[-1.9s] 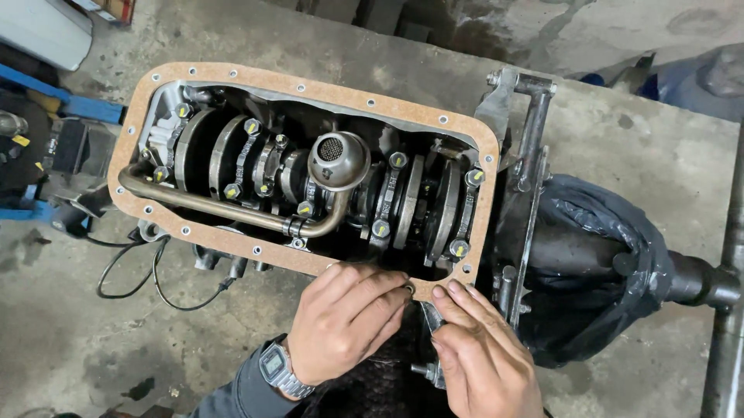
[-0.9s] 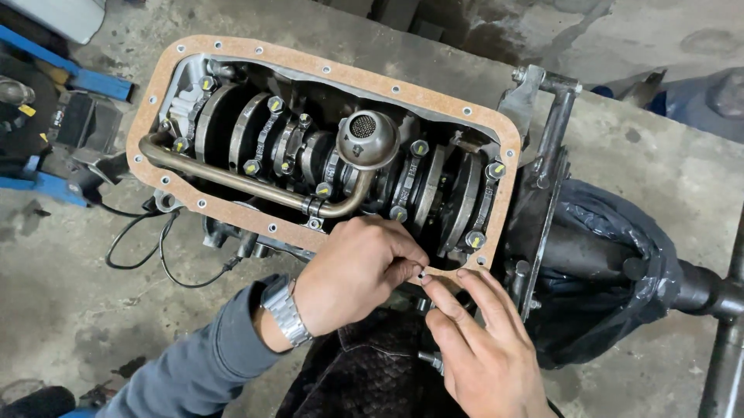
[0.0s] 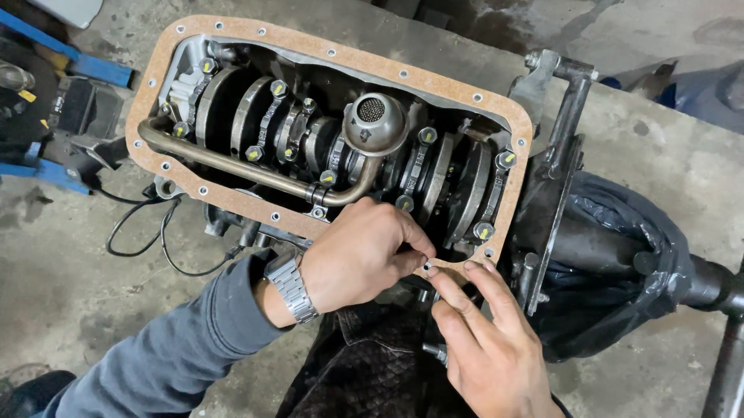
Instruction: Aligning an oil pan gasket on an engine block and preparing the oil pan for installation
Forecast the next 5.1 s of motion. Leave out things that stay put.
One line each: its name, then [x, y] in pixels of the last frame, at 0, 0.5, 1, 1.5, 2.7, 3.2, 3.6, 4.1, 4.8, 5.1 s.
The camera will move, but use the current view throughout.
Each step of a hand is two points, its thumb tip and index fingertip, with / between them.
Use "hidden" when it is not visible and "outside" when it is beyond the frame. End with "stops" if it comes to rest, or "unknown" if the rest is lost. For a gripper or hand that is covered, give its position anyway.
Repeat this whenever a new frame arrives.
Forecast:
left hand: [424, 259]/[435, 256] [431, 264]/[433, 258] [427, 251]/[435, 259] [429, 247]/[438, 254] [456, 302]/[450, 263] [472, 279]/[483, 256] [481, 276]/[481, 258] [482, 279]/[492, 254] [492, 288]/[496, 253] [485, 293]/[500, 256]
right hand: [454, 312]/[438, 311] [453, 315]/[437, 309] [462, 321]/[442, 308] [455, 306]/[443, 302] [540, 287]/[537, 283] [506, 258]/[505, 257] [504, 261]/[498, 255] [509, 277]/[504, 259] [510, 280]/[507, 260] [516, 282]/[509, 259]

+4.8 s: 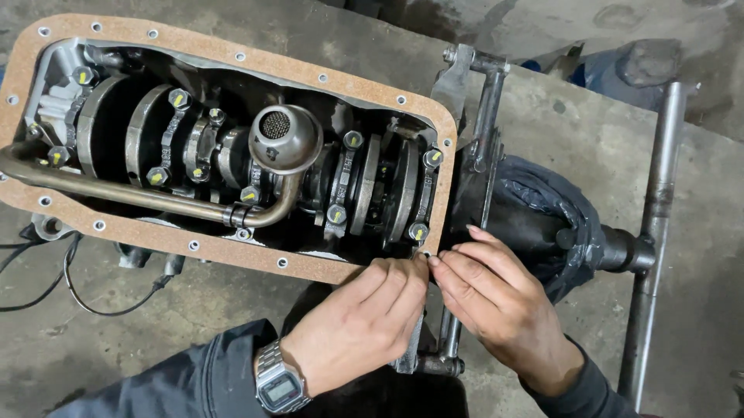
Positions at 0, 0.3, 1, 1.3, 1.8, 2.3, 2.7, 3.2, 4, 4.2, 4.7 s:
tan cork oil pan gasket: [223, 150] [223, 150] [223, 150] [223, 150] [223, 150] [223, 150] [230, 162] [218, 170] [287, 165] [276, 165] [216, 161]
left hand: [419, 295]/[422, 257] [413, 300]/[426, 259] [410, 297]/[427, 263] [408, 292]/[423, 265] [419, 300]/[415, 252] [410, 298]/[419, 263] [409, 302]/[419, 270] [401, 313]/[408, 275] [28, 123]/outside [22, 125]/outside outside
right hand: [440, 280]/[435, 261] [444, 282]/[435, 261] [455, 277]/[435, 261] [456, 278]/[435, 262] [470, 225]/[469, 205] [442, 136]/[453, 105] [448, 132]/[451, 105] [435, 120]/[441, 109] [442, 112]/[453, 101] stops

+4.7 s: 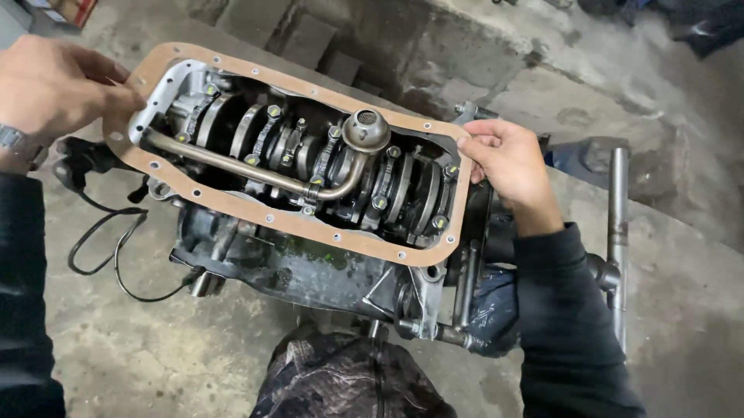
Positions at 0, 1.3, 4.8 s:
tan cork oil pan gasket: [291, 156] [218, 350] hidden
left hand: [145, 101]/[125, 90] outside outside
right hand: [459, 139]/[463, 133] outside outside

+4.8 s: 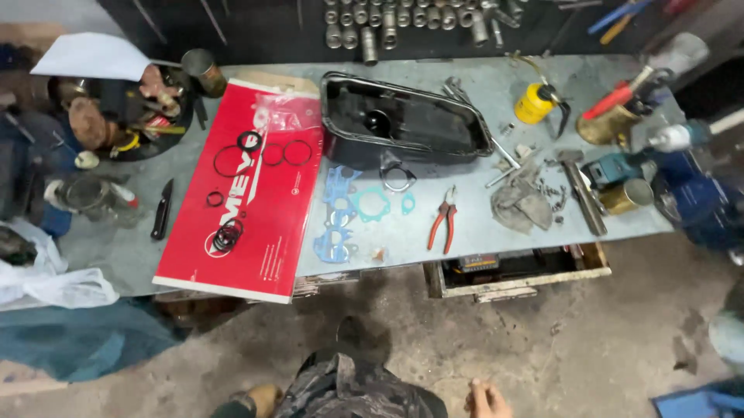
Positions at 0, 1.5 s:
black metal oil pan: [401, 122] [502, 190]
left hand: [280, 388]/[288, 402] [414, 161]/[408, 138]
right hand: [478, 360]/[475, 380] [562, 277]/[570, 264]

